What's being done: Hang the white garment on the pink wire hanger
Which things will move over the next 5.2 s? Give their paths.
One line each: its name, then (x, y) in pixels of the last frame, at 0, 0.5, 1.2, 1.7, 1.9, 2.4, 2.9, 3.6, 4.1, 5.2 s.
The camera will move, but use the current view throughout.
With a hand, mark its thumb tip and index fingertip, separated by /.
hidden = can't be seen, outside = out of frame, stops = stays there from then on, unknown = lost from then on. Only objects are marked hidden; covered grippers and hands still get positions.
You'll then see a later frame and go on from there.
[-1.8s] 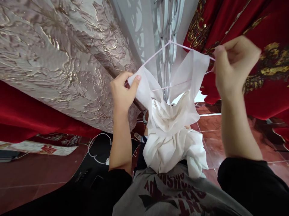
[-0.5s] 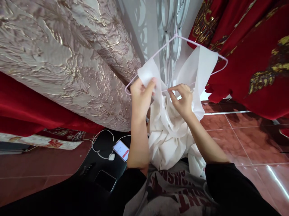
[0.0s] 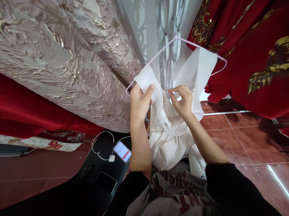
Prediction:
white garment: (174, 123) (171, 123) (175, 122) (177, 121) (178, 123) (176, 130) (170, 132) (171, 128) (180, 124) (180, 116)
left hand: (155, 83)/(152, 83) (110, 94)/(109, 91) (144, 93)/(146, 97) (142, 92)/(143, 96) (140, 92)/(142, 95) (147, 92)/(149, 95) (125, 99)/(125, 97) (137, 73)/(142, 77) (136, 71)/(137, 75) (136, 71)/(135, 77)
right hand: (171, 92)/(169, 94) (173, 93)/(170, 95) (205, 75)/(213, 64) (225, 50)/(216, 60) (266, 53)/(260, 64) (187, 93)/(180, 89) (189, 94)/(186, 94) (186, 92)/(181, 90) (231, 69)/(224, 63) (225, 58)/(216, 58)

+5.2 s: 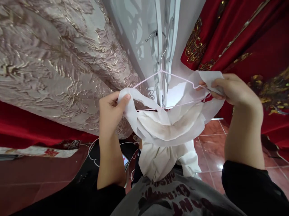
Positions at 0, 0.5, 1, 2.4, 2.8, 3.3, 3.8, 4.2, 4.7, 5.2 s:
white garment: (169, 138) (159, 145) (166, 142) (166, 143) (165, 144) (167, 144) (171, 145) (168, 142) (158, 140) (161, 143)
pink wire hanger: (161, 71) (165, 72) (163, 70) (164, 70) (163, 72) (163, 71) (164, 70) (168, 67) (164, 67) (165, 70)
left hand: (130, 97)/(130, 100) (133, 95)/(128, 103) (142, 106)/(121, 97) (140, 112)/(142, 112) (139, 113)/(142, 114) (138, 112)/(140, 113) (144, 112)/(144, 113) (148, 117)/(148, 114) (112, 102)/(115, 107) (137, 98)/(135, 100)
right hand: (209, 87)/(202, 86) (199, 75)/(199, 88) (178, 110)/(174, 104) (174, 114)/(170, 112) (198, 95)/(194, 95) (203, 92)/(194, 96) (216, 120)/(209, 117) (179, 108)/(176, 107) (174, 112)/(170, 110) (176, 114)/(171, 113)

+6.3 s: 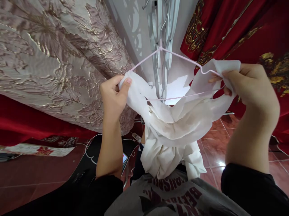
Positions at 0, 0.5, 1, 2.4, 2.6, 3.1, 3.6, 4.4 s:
white garment: (173, 131) (167, 129) hidden (168, 132) (171, 131) (170, 131) (172, 135) (164, 135)
pink wire hanger: (161, 49) (164, 49) hidden (164, 49) (164, 50) (164, 49) (167, 49) (168, 49)
right hand: (227, 76)/(214, 81) (217, 56)/(204, 78) (168, 88)/(166, 88) (199, 91)/(201, 83) (201, 79)/(198, 90) (228, 60)/(219, 68) unknown

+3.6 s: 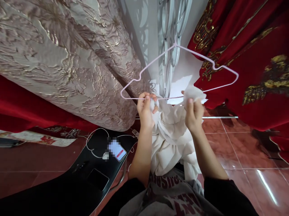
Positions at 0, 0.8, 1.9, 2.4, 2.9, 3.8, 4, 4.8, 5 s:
white garment: (174, 133) (166, 133) (179, 127) (175, 127) (171, 126) (168, 129) (168, 129) (170, 130) (168, 128)
left hand: (150, 95)/(149, 96) (154, 75)/(150, 64) (142, 68)/(145, 70) (144, 70)/(147, 71) (146, 69)/(145, 70) (147, 94)/(144, 95) (148, 90)/(145, 95) (145, 88)/(145, 91) (124, 82)/(128, 83)

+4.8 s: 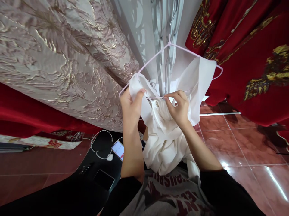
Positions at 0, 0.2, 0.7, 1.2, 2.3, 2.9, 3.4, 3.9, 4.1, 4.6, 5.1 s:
left hand: (143, 89)/(143, 92) (120, 84)/(125, 85) (140, 100)/(144, 99) (142, 99)/(147, 104) (147, 100)/(150, 101) (126, 73)/(131, 87) (130, 78)/(131, 85) (134, 78)/(135, 89) (132, 77)/(134, 87) (128, 89)/(125, 81) (152, 99)/(138, 92)
right hand: (166, 98)/(164, 98) (165, 98)/(164, 98) (166, 101)/(160, 98) (189, 80)/(192, 80) (189, 93)/(181, 93) (185, 96)/(177, 97) (222, 79)/(214, 77) (213, 60)/(204, 73) (224, 47)/(217, 76) (208, 57)/(203, 62) (165, 96)/(165, 97)

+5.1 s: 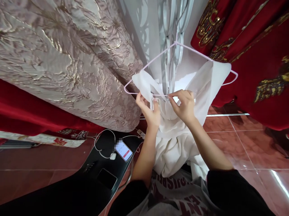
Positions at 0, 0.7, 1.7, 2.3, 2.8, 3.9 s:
left hand: (156, 100)/(143, 93) (156, 102)/(155, 106) (108, 99)/(107, 93) (116, 101)/(132, 104) (119, 100)/(135, 108) (116, 103)/(126, 99)
right hand: (170, 97)/(170, 98) (171, 99)/(171, 101) (172, 99)/(171, 101) (197, 92)/(198, 87) (220, 68)/(208, 80) (195, 91)/(192, 97)

